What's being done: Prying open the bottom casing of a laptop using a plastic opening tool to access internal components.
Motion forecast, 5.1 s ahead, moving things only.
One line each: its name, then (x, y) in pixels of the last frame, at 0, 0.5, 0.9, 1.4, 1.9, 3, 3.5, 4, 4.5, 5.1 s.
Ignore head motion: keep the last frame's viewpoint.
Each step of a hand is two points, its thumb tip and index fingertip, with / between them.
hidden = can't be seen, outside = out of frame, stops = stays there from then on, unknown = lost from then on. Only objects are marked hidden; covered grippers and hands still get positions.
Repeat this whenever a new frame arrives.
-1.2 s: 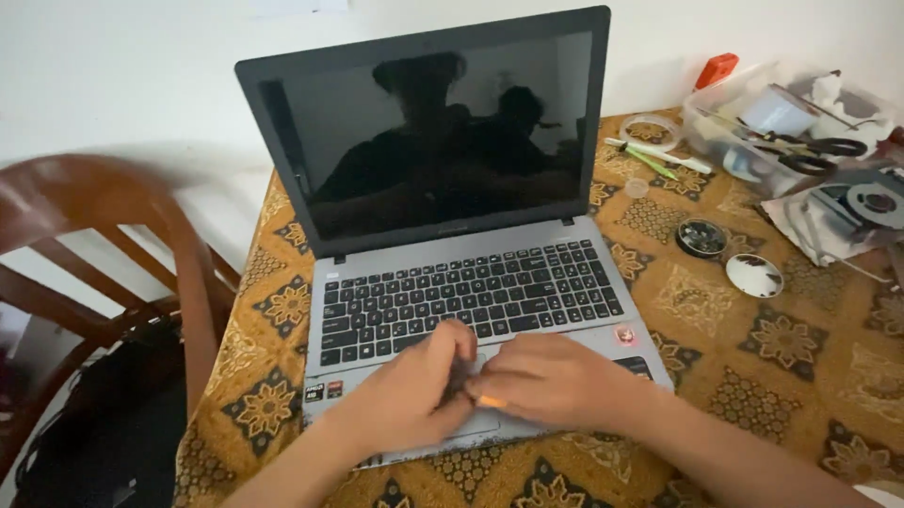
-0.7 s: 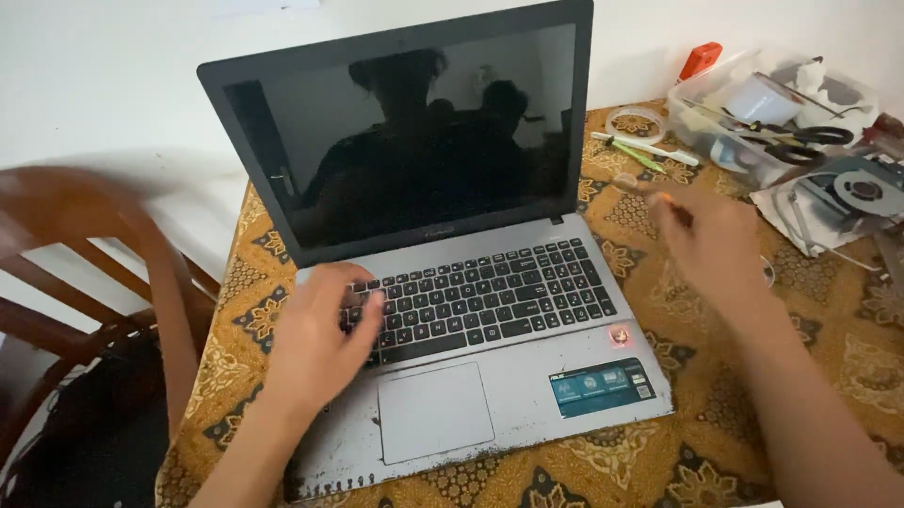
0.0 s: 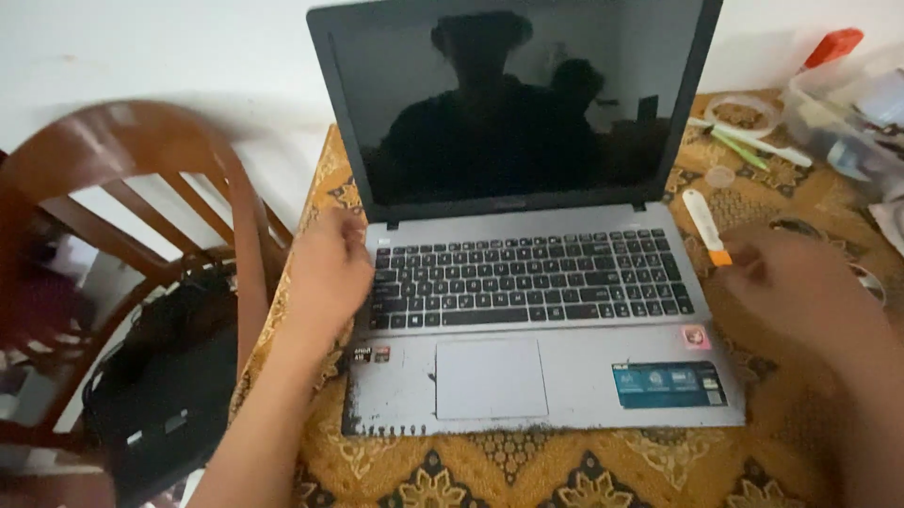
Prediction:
left hand: (349, 239)/(354, 237) (411, 446)/(364, 342) (381, 423)/(335, 346) (387, 444)/(355, 365) (386, 451)/(353, 383) (382, 455)/(363, 417) (380, 456)/(363, 420) (379, 455)/(361, 420) (376, 451)/(357, 418) (368, 449)/(353, 409)
right hand: (735, 279)/(720, 256) (715, 455)/(751, 411) (719, 441)/(749, 385) (724, 437)/(741, 384) (722, 445)/(736, 386) (587, 432)/(690, 341) (593, 426)/(733, 355) (660, 432)/(733, 363) (690, 431)/(719, 370) (725, 424)/(729, 371)

